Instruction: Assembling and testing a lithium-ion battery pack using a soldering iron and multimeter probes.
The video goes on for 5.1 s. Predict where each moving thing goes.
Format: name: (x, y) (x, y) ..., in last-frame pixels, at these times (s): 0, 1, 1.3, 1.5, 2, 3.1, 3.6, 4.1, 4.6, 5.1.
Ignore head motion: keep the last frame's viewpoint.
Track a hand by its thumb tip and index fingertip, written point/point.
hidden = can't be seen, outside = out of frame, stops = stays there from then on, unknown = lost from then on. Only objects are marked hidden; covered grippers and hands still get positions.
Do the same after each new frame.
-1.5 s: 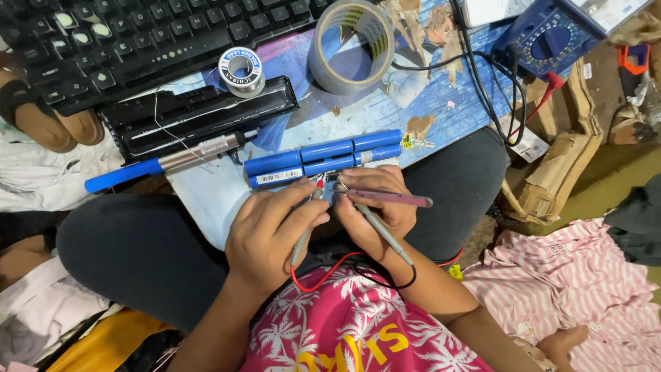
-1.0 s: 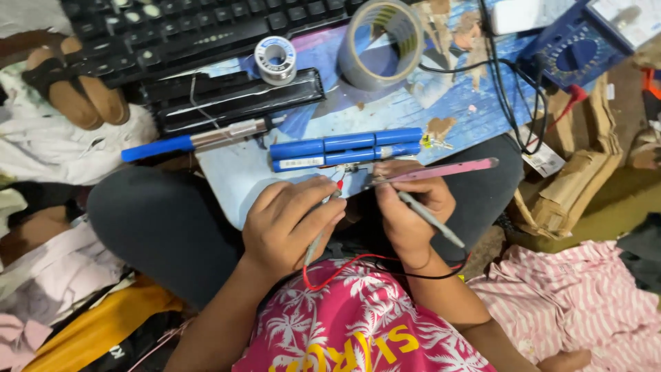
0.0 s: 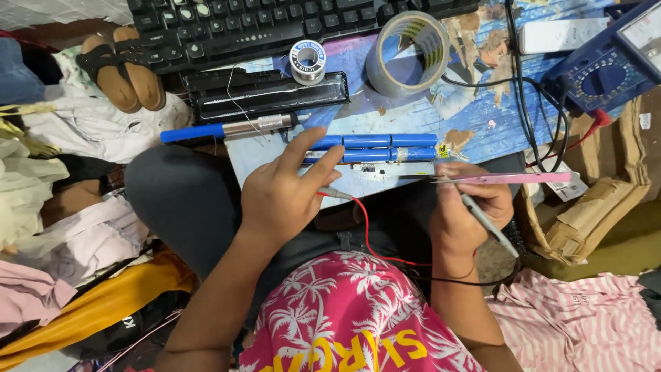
blue battery pack with circuit board: (369, 149) (381, 152) (378, 152) (375, 151) (375, 153) (382, 157) (378, 153) (379, 149) (376, 165) (377, 165)
gray multimeter probe with red tip and lead: (325, 191) (328, 201) (323, 201) (319, 199) (319, 193) (325, 202) (328, 209) (324, 192) (315, 193) (321, 212)
gray multimeter probe with black tip and lead: (483, 220) (513, 191) (510, 191) (509, 191) (506, 190) (503, 190) (499, 193) (498, 193) (507, 210) (464, 219)
pink tweezers: (503, 179) (526, 149) (525, 147) (525, 148) (522, 147) (518, 147) (515, 148) (513, 148) (533, 166) (484, 179)
left hand: (331, 166)/(340, 149) (340, 175)/(339, 158) (341, 179)/(337, 163) (336, 176)/(334, 161) (336, 174)/(337, 158) (346, 184)/(337, 161) (343, 191)/(336, 168) (325, 174)/(331, 158) (322, 169)/(328, 156) (331, 193)/(326, 175)
right hand: (435, 177)/(456, 190) (465, 158)/(490, 167) (459, 158)/(485, 168) (458, 158)/(483, 167) (455, 157)/(479, 168) (451, 159)/(476, 168) (446, 159)/(470, 167) (444, 161)/(468, 168) (448, 168)/(472, 180) (411, 179)/(432, 189)

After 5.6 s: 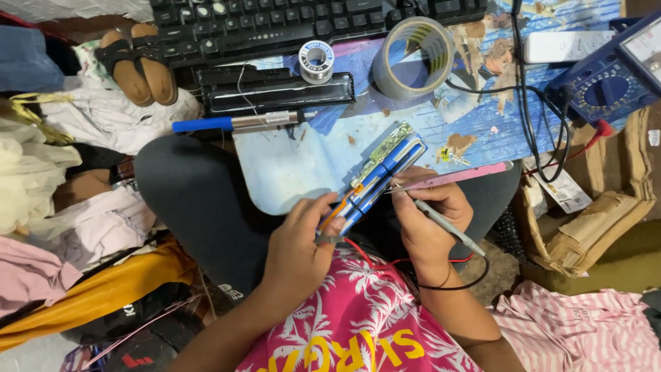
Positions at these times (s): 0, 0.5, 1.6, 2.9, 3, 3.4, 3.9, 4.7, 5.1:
blue battery pack with circuit board: (376, 181) (355, 199) (378, 156) (375, 149) (376, 149) (382, 150) stops
gray multimeter probe with red tip and lead: (325, 239) (333, 236) (383, 204) (336, 214) (338, 214) (351, 217) (387, 251) (376, 261) (384, 282)
gray multimeter probe with black tip and lead: (443, 222) (426, 208) (531, 236) (458, 213) (462, 216) (466, 236) (482, 240) (476, 279) (453, 273)
pink tweezers: (452, 177) (419, 162) (549, 189) (468, 173) (472, 177) (479, 197) (491, 195) (466, 235) (429, 234)
left hand: (342, 221)/(337, 195) (349, 250)/(353, 231) (397, 209)/(413, 207) (342, 213)/(358, 205) (350, 214)/(359, 206) (361, 223)/(379, 207) (370, 274)/(400, 229) (410, 273)/(403, 238) (405, 276)/(407, 271)
right hand: (390, 188)/(410, 196) (374, 186)/(388, 189) (481, 199)/(502, 206) (408, 175)/(421, 184) (410, 176)/(422, 187) (414, 202)/(428, 208) (434, 213)/(453, 214) (432, 253)/(448, 252) (411, 257)/(422, 254)

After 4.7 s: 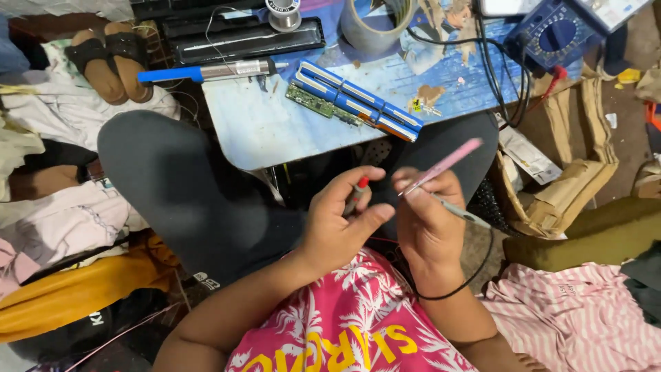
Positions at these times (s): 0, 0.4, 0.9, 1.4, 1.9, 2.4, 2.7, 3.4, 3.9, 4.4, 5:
blue battery pack with circuit board: (355, 102) (355, 102) (355, 102) (355, 102) (355, 102) (355, 102) (355, 102) (350, 110) (339, 135) stops
gray multimeter probe with red tip and lead: (354, 198) (362, 208) (323, 184) (332, 182) (343, 184) hidden hidden hidden hidden hidden hidden
gray multimeter probe with black tip and lead: (454, 210) (432, 209) (437, 239) (404, 211) (397, 208) (404, 205) (402, 207) (394, 151) (382, 153) stops
pink tweezers: (441, 166) (406, 173) (350, 188) (362, 195) (355, 201) (362, 193) (357, 194) (337, 206) (346, 196) (345, 194) (340, 196)
left hand: (389, 206)/(379, 172) (383, 199)/(384, 195) (344, 180)/(340, 186) (322, 179)/(345, 163) (339, 183)/(357, 168) (352, 173)/(361, 159) (347, 163)/(356, 158) (342, 176)/(347, 170) (341, 165)/(348, 160) stops
right hand: (410, 190)/(426, 187) (390, 200)/(401, 195) (412, 197)/(394, 176) (369, 188)/(354, 191) (362, 191)/(353, 188) (369, 181)/(360, 188) (365, 181)/(352, 180) (384, 135)/(397, 126) (374, 137)/(383, 129) (370, 134)/(382, 129) (371, 135)/(384, 133)

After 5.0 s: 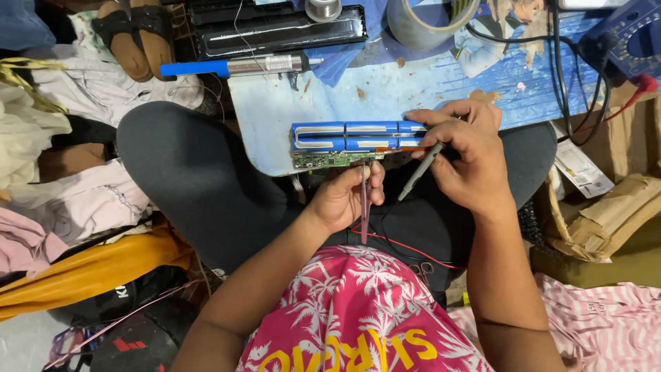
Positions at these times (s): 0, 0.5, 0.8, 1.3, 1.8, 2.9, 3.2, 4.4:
gray multimeter probe with black tip and lead: (422, 167) (510, 190) (477, 207) (434, 181) stops
right hand: (407, 148)/(423, 148) (484, 177)/(465, 125) (432, 184)/(435, 171) (391, 176)/(404, 170) (389, 168)/(404, 169) stops

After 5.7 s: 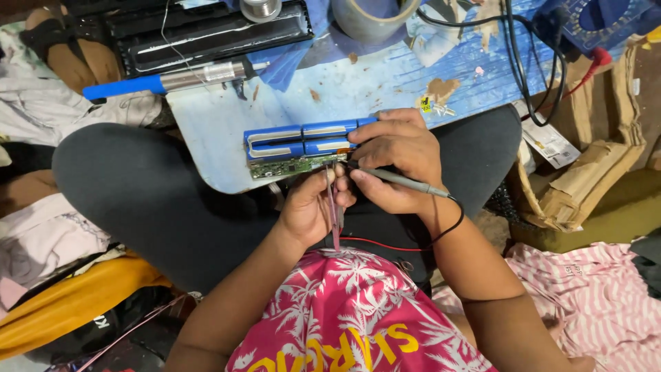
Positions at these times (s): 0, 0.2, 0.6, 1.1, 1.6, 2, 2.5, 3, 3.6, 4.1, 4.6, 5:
right hand: (352, 172)/(364, 170) (351, 171)/(365, 171) (351, 171)/(364, 171) (347, 182)/(361, 181) (350, 190)/(363, 188) (355, 185)/(367, 187) (357, 185)/(367, 186) (358, 187)/(367, 187) (358, 180)/(372, 175) (350, 176)/(365, 173) stops

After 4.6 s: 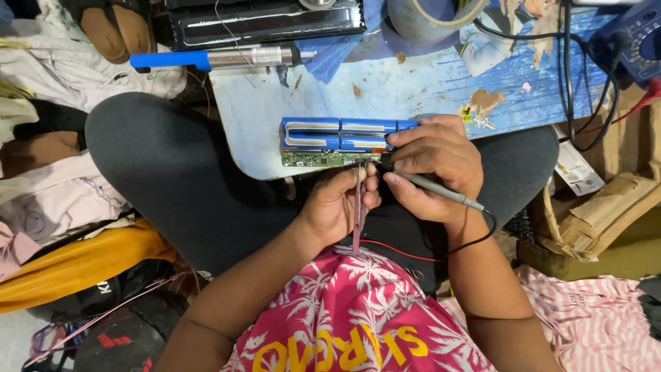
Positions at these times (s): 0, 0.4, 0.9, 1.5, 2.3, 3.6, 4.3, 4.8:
gray multimeter probe with black tip and lead: (432, 186) (431, 186) (437, 186) (442, 188) (444, 187) (467, 183) (422, 124) (402, 121)
right hand: (385, 174)/(399, 174) (385, 174)/(398, 175) (389, 173)/(403, 174) (393, 171)/(407, 175) (397, 171)/(408, 176) (419, 166)/(429, 155) (378, 152)/(381, 148) (364, 154)/(374, 145)

